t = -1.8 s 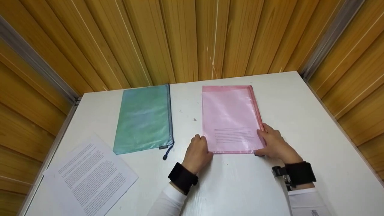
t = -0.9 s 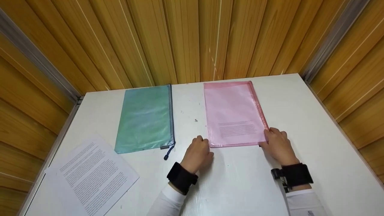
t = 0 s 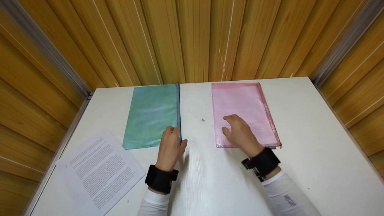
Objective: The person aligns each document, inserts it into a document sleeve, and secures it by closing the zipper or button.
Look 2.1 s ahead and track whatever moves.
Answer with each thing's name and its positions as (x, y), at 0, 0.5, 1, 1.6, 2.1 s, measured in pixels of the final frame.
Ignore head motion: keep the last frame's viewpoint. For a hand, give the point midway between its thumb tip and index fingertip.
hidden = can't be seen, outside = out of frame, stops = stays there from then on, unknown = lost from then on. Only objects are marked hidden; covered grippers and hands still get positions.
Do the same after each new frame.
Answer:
left hand: (185, 136) (176, 136) (179, 142) (181, 148) unknown
right hand: (227, 125) (201, 127) (190, 133) (188, 140) unknown

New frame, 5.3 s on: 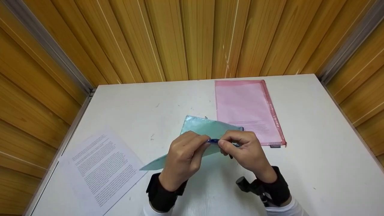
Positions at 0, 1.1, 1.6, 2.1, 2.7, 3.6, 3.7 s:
green zippered document sleeve: (199, 138) (199, 141) (199, 143) (197, 144) (193, 144) (189, 144) (189, 144)
left hand: (214, 144) (202, 135) (200, 136) (194, 133) (184, 131) (177, 128) (177, 128)
right hand: (224, 147) (225, 144) (226, 144) (229, 142) (230, 139) (234, 137) (234, 137)

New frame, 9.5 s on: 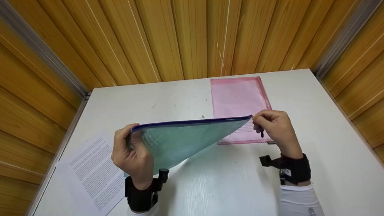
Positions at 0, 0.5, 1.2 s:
left hand: (140, 127) (141, 127) (150, 126)

